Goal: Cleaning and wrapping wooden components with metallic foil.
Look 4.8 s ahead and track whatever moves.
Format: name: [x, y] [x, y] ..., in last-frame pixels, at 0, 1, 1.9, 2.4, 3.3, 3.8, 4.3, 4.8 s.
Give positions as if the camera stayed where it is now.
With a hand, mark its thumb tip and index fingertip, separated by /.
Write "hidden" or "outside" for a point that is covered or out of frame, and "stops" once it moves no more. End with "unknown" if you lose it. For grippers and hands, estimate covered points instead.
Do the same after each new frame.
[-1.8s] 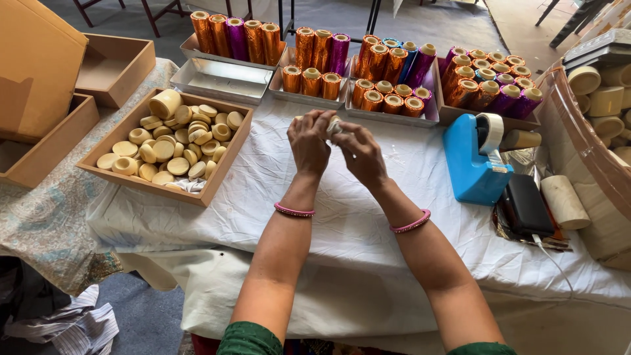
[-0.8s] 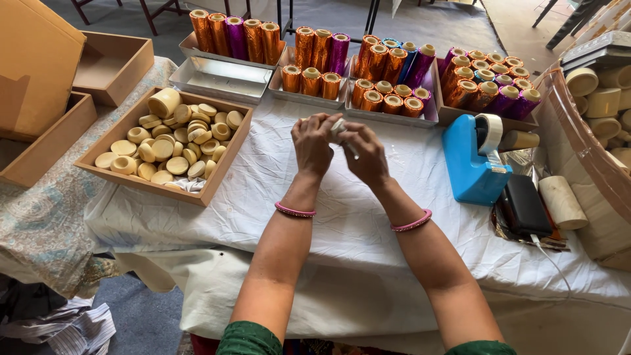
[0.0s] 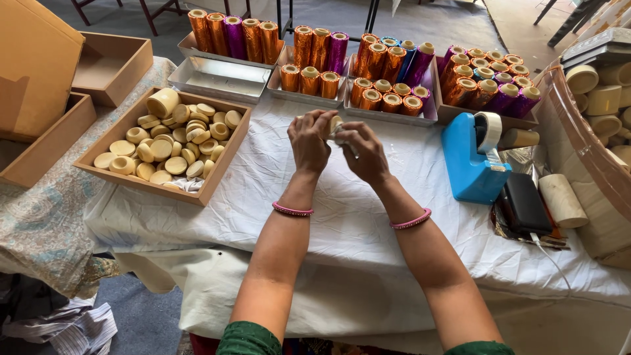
small white wiping cloth: [341, 133] [336, 136] [336, 131] [336, 129] [351, 129] [345, 151] [343, 124] [344, 126]
left hand: [325, 131]/[334, 111] [331, 130]/[332, 110] [326, 127]/[327, 110] [330, 127]/[330, 111] [326, 134]/[338, 119] [328, 132]/[333, 118] [322, 133]/[333, 116] [324, 136]/[319, 108]
right hand: [341, 143]/[339, 136] [340, 150]/[333, 146] [331, 144]/[324, 137] [333, 146]/[327, 142] [352, 133]/[347, 120] [345, 138]/[336, 142] [339, 138]/[341, 122] [345, 142]/[340, 136]

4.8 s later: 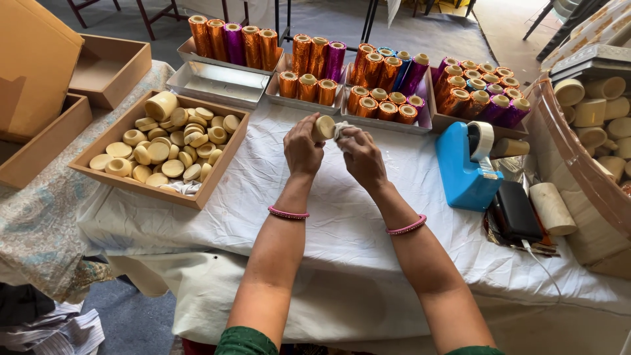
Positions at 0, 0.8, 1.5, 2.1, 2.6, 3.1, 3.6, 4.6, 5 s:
pale wooden cylinder: [321, 129] [320, 131] [324, 135] [327, 136] [331, 138] [326, 133] [327, 143] [333, 145] [324, 131]
small white wiping cloth: [342, 131] [344, 149] [342, 135] [338, 131] [341, 125] [344, 145] [334, 136] [347, 130] [348, 135]
left hand: [322, 141]/[317, 113] [323, 137]/[333, 122] [329, 136]/[335, 119] [338, 148]/[330, 116] [334, 148]/[335, 122] [321, 138]/[329, 117] [324, 147]/[324, 107] [332, 150]/[338, 126] [327, 140]/[325, 114]
right hand: [343, 147]/[338, 141] [347, 138]/[340, 134] [339, 136]/[343, 121] [344, 145]/[343, 140] [346, 136]/[340, 122] [343, 143]/[339, 132] [340, 147]/[332, 141] [353, 144]/[345, 129] [354, 140]/[352, 124]

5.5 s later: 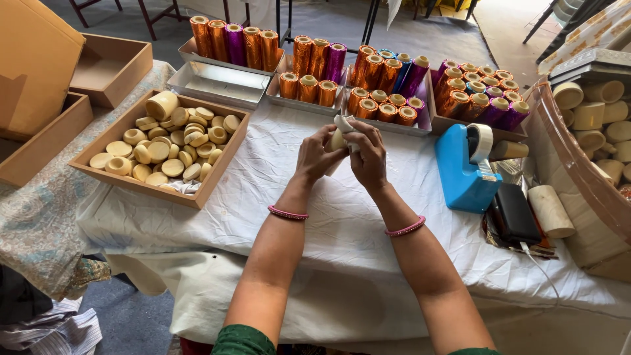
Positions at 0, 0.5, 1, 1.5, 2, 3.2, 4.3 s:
pale wooden cylinder: [335, 147] [338, 140] [340, 139] [334, 141] [337, 144] [336, 137] [318, 127]
small white wiping cloth: [345, 128] [352, 124] [354, 129] [341, 135] [345, 138] [356, 138] [314, 149]
left hand: [350, 149]/[338, 126] [352, 152]/[340, 121] [351, 148]/[341, 120] [348, 146]/[337, 129] [349, 147]/[341, 129] [346, 147]/[335, 123] [297, 123]/[316, 114]
right hand: [350, 142]/[347, 135] [347, 135]/[352, 121] [345, 137]/[351, 121] [332, 147]/[339, 128] [339, 145]/[344, 130] [346, 137]/[352, 126] [317, 168]/[309, 151]

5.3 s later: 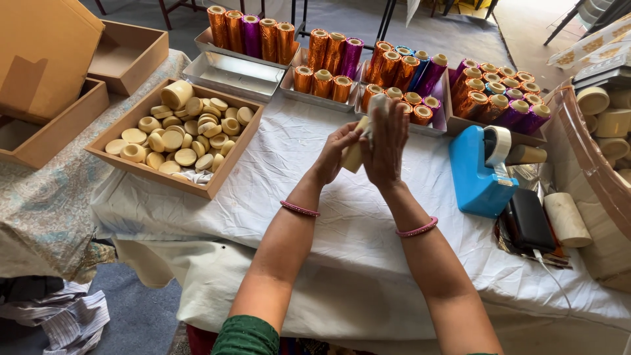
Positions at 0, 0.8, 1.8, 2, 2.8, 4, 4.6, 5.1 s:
pale wooden cylinder: [356, 146] [351, 138] [341, 119] [350, 148] [357, 146] [349, 126] [344, 125] [354, 151]
small white wiping cloth: [374, 116] [372, 117] [333, 140] [366, 123] [382, 117] [336, 137] [327, 137] [374, 116]
left hand: [358, 128]/[367, 123] [343, 120]/[357, 118] [322, 112]/[339, 106] [352, 127]/[360, 124] [358, 130]/[369, 121] [334, 124]/[351, 122] [323, 118]/[345, 117] [358, 129]/[367, 122]
right hand: [364, 135]/[380, 106] [368, 133]/[377, 107] [325, 162]/[324, 133] [355, 141]/[370, 110] [370, 134]/[387, 104] [327, 158]/[328, 129] [324, 166]/[319, 137] [364, 133]/[378, 103]

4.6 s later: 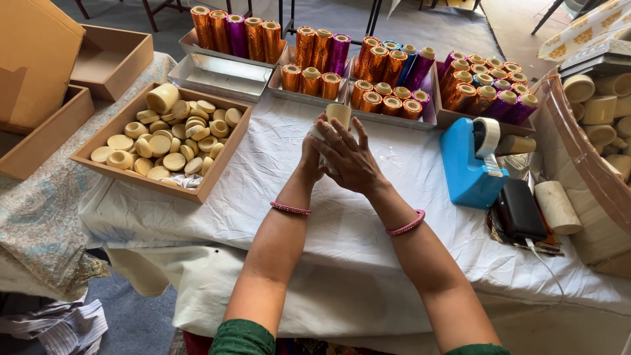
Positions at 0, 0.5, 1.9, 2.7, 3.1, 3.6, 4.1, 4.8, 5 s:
pale wooden cylinder: [337, 124] [348, 150] [349, 146] [346, 145] [337, 145] [335, 124] [342, 147] [336, 142] [345, 129]
small white wiping cloth: [319, 137] [366, 115] [369, 117] [360, 119] [339, 135] [324, 139] [356, 122] [344, 125] [329, 140]
left hand: [316, 118]/[338, 116] [350, 128]/[359, 121] [352, 129]/[356, 120] [345, 125]/[351, 118] [339, 126]/[349, 120] [318, 116]/[331, 111] [341, 125]/[348, 118] [333, 122]/[342, 112] [329, 123]/[341, 114]
right hand: [317, 166]/[312, 137] [356, 132]/[369, 102] [364, 130]/[372, 100] [354, 135]/[362, 105] [330, 153]/[335, 121] [322, 162]/[320, 133] [346, 140]/[355, 109] [338, 148]/[342, 120] [322, 160]/[323, 132]

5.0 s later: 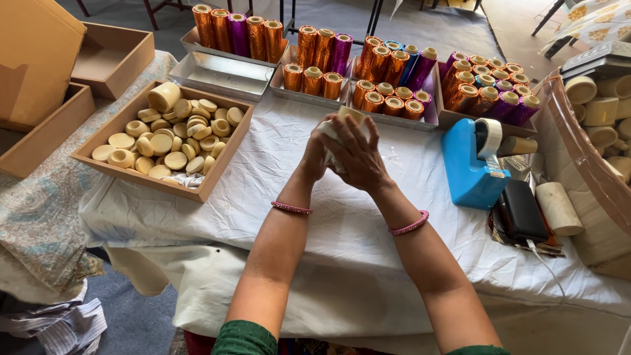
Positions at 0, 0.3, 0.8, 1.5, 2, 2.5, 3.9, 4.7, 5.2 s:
pale wooden cylinder: [345, 128] [346, 149] [337, 145] [342, 143] [338, 124] [334, 142] stops
small white wiping cloth: [329, 139] [367, 118] [342, 127] [353, 119] [322, 134] [339, 123] [342, 123] stops
left hand: [330, 123]/[341, 113] [350, 127]/[360, 127] [337, 123]/[349, 116] [337, 122]/[347, 115] [321, 117]/[340, 117] [331, 123]/[344, 112] [333, 122]/[340, 114] [330, 120]/[338, 111] [332, 121]/[343, 115]
right hand: [322, 159]/[323, 131] [354, 138]/[366, 105] [333, 148]/[338, 118] [342, 142]/[348, 110] [317, 164]/[315, 133] [333, 148]/[335, 119] [339, 148]/[339, 119] [334, 152]/[336, 119] [329, 160]/[343, 112]

